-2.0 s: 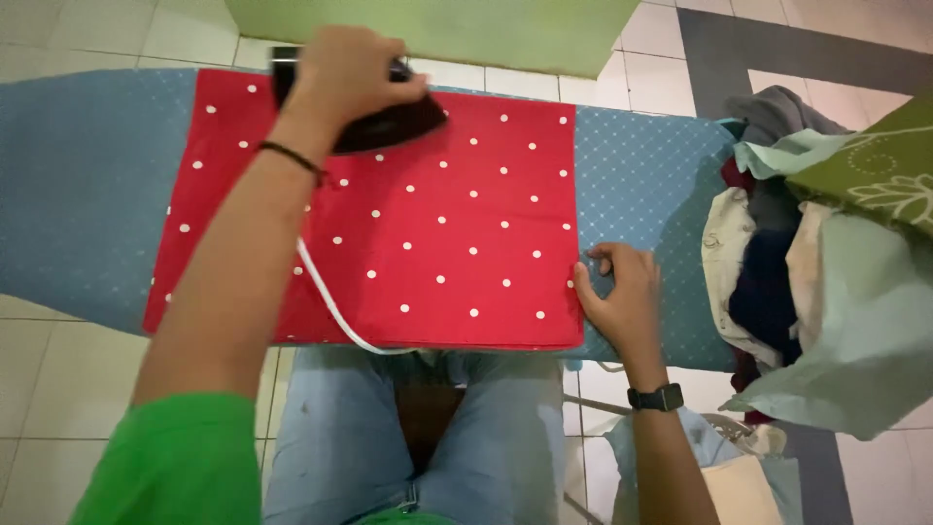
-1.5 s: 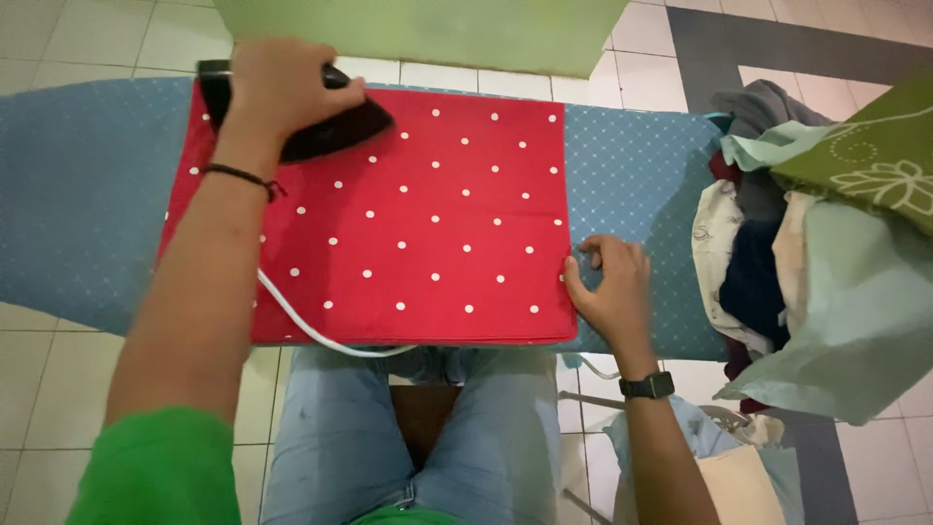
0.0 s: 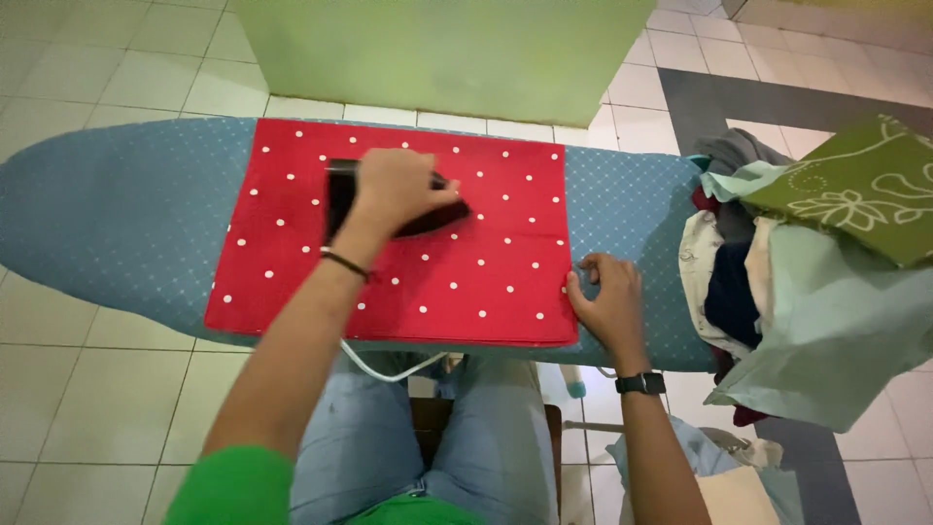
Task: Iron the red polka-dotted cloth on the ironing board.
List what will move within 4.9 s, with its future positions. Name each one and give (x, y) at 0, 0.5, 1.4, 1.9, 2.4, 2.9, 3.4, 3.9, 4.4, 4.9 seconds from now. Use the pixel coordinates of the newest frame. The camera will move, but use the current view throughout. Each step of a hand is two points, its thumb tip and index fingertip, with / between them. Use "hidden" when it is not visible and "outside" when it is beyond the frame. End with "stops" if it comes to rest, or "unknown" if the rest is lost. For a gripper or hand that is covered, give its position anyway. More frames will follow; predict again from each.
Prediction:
black clothes iron: (392, 201) (461, 214) (351, 208) (479, 230) (360, 234) (350, 236) (439, 246) (367, 246) (440, 259) (382, 272)
left hand: (461, 190)/(420, 178) (529, 209)/(499, 193) (419, 189)/(380, 178) (555, 224)/(520, 212) (433, 221)/(396, 205) (420, 218)/(379, 208) (508, 238)/(472, 222) (434, 231)/(390, 228) (513, 248)/(470, 246) (453, 262)/(407, 257)
right hand: (568, 281)/(580, 271) (573, 278)/(582, 272) (568, 278)/(578, 271) (575, 274)/(580, 270) (576, 277)/(582, 272) (575, 274)/(582, 267) (574, 272)/(577, 267) (495, 387)/(537, 373) (493, 360)/(514, 347) (497, 365)/(516, 350)

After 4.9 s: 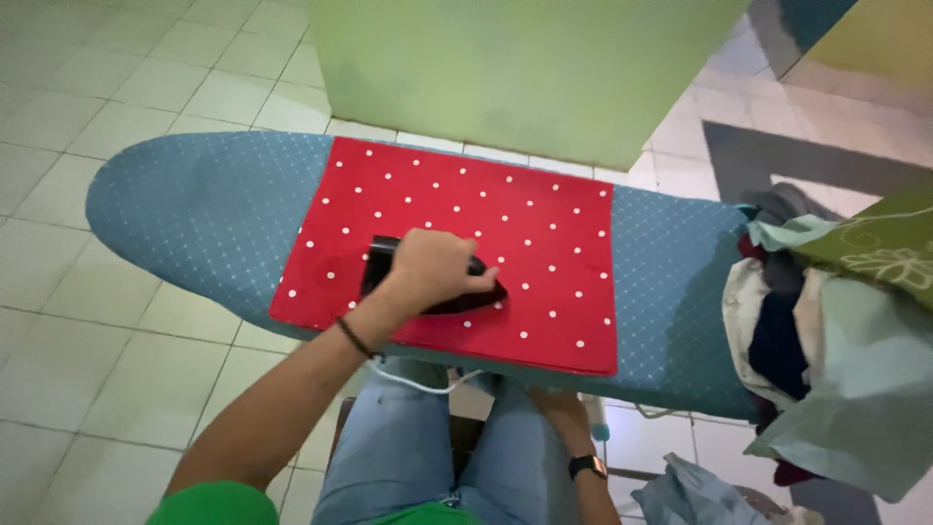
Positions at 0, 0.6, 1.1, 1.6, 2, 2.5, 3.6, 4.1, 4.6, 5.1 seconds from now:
black clothes iron: (429, 277) (440, 286) (506, 294) (405, 271) (479, 292) (483, 283) (486, 293) (462, 291) (363, 290) (518, 313)
left hand: (497, 274)/(453, 266) (515, 277)/(473, 271) (579, 302)/(548, 283) (472, 265)/(436, 254) (552, 295)/(515, 281) (555, 290)/(524, 273) (566, 292)/(517, 288) (532, 299)/(498, 277) (438, 281)/(392, 267) (596, 328)/(560, 310)
right hand: (525, 386)/(544, 374) (518, 392)/(560, 390) (520, 384)/(557, 378) (537, 408)/(562, 401) (521, 392)/(544, 383) (531, 388)/(551, 376) (558, 416)/(575, 396) (596, 290)/(594, 261) (586, 277)/(579, 250) (597, 273)/(589, 246)

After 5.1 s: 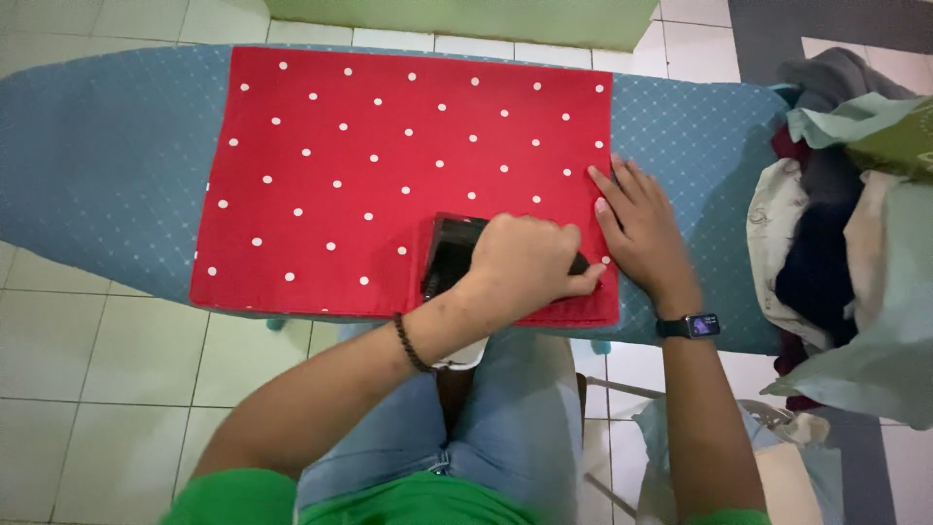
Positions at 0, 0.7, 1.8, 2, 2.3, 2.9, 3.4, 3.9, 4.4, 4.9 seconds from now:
black clothes iron: (507, 265) (300, 267) (264, 238) (332, 234) (526, 232) (273, 194) (407, 192) (468, 179) (285, 163) (501, 168)
left hand: (598, 276)/(556, 256) (390, 241)/(332, 236) (347, 209)/(295, 204) (420, 214)/(365, 203) (617, 241)/(579, 221) (351, 172)/(301, 162) (488, 175)/(443, 163) (547, 171)/(511, 153) (359, 127)/(311, 122) (589, 157)/(551, 140)
right hand: (599, 205)/(588, 172) (593, 208)/(583, 175) (612, 199)/(606, 164) (619, 195)/(612, 160) (647, 181)/(634, 155) (612, 198)/(617, 170) (616, 194)/(609, 172) (633, 186)/(614, 170) (621, 186)/(613, 171) (632, 180)/(613, 169)

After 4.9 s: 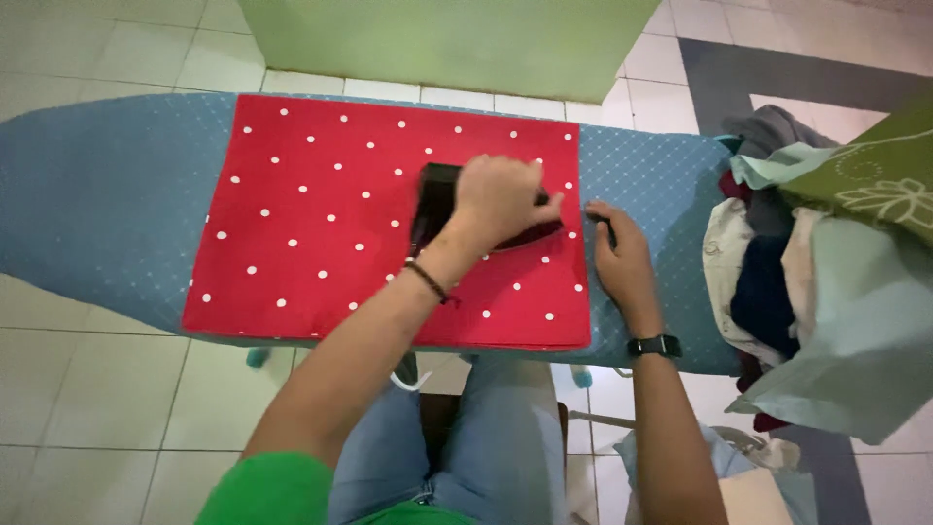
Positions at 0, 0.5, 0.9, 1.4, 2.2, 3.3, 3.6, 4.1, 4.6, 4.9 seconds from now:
black clothes iron: (483, 210) (347, 191) (304, 186) (497, 189) (317, 158) (270, 144) (402, 139) (447, 133) (234, 110) (394, 109)
left hand: (563, 201)/(528, 185) (418, 171)/(378, 161) (377, 156)/(329, 148) (571, 188)/(542, 167) (389, 123)/(344, 128) (344, 100)/(292, 112) (479, 111)/(429, 113) (522, 120)/(481, 110) (309, 67)/(256, 79) (470, 85)/(422, 81)
right hand: (603, 222)/(585, 212) (603, 226)/(588, 213) (601, 225)/(583, 211) (599, 226)/(583, 215) (572, 230)/(581, 210) stops

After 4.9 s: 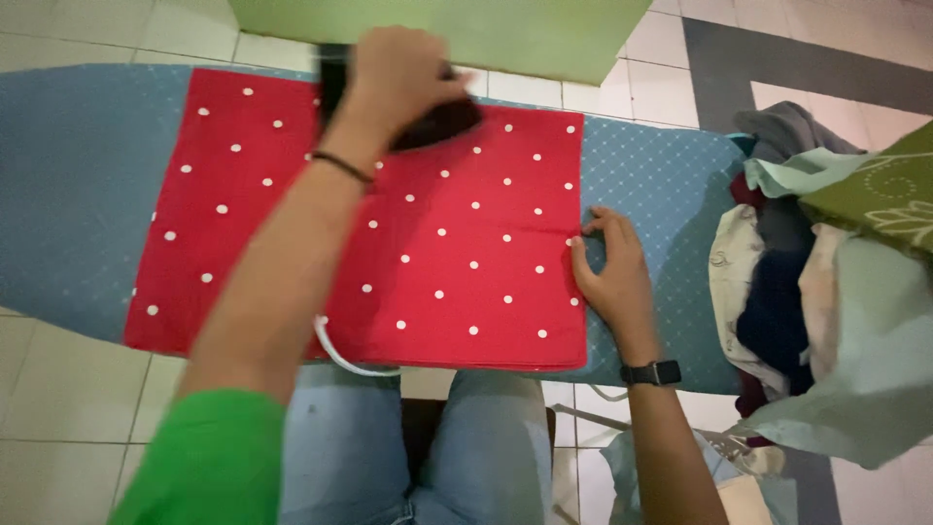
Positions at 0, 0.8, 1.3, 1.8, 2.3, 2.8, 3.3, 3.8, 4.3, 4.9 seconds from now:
black clothes iron: (392, 102) (258, 121) (406, 135) (459, 147) (246, 159) (505, 185) (300, 176) (358, 201) (461, 216) (281, 239)
left hand: (475, 79)/(424, 71) (341, 90)/(280, 99) (490, 118)/(439, 112) (541, 139)/(495, 128) (334, 138)/(281, 129) (590, 178)/(554, 167) (384, 146)/(331, 149) (441, 187)/(397, 175) (545, 208)/(509, 197) (369, 212)/(311, 204)
right hand: (573, 242)/(584, 232) (582, 242)/(591, 229) (580, 239)/(590, 229) (588, 236)/(598, 230) (582, 236)/(593, 231) (622, 225)/(617, 221) (616, 223)/(615, 223) (619, 220)/(617, 221) (636, 216)/(633, 220) (583, 232)/(586, 228)

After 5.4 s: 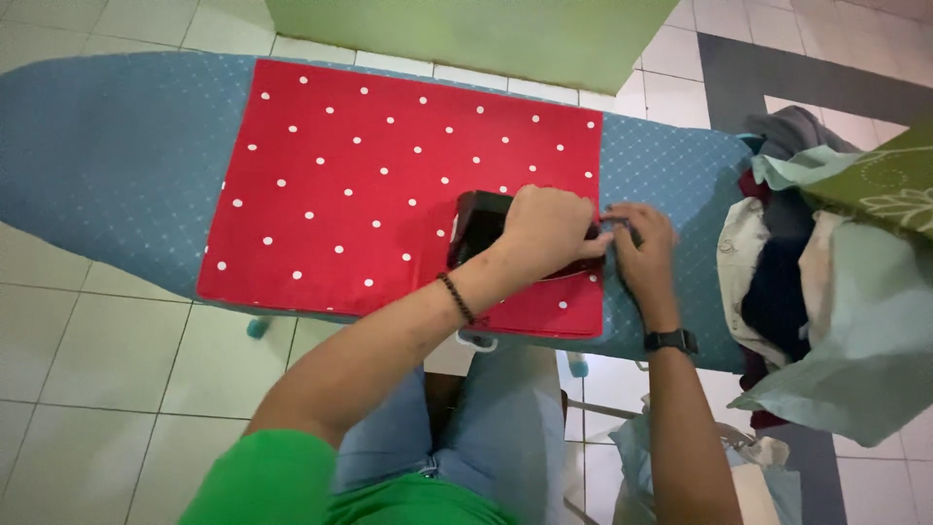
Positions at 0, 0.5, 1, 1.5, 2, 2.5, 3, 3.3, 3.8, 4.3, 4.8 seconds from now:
black clothes iron: (528, 239) (273, 260) (506, 269) (345, 264) (385, 288) (470, 283) (267, 266) (432, 261) (450, 242) (301, 220) (525, 225)
left hand: (605, 242)/(571, 230) (355, 243)/(303, 239) (589, 278)/(555, 261) (430, 255)/(383, 248) (466, 293)/(421, 278) (553, 297)/(514, 283) (353, 250)/(299, 241) (511, 258)/(476, 241) (527, 244)/(493, 230) (383, 188)/(328, 191) (602, 224)/(572, 209)
right hand: (619, 225)/(603, 220) (590, 232)/(598, 225) (616, 223)/(605, 219) (590, 229)/(605, 222) (587, 231)/(596, 226) (611, 223)/(601, 223) (612, 226)/(605, 229) (612, 222)/(603, 226) (625, 220)/(612, 222) (624, 216)/(612, 220) (636, 213)/(621, 219)

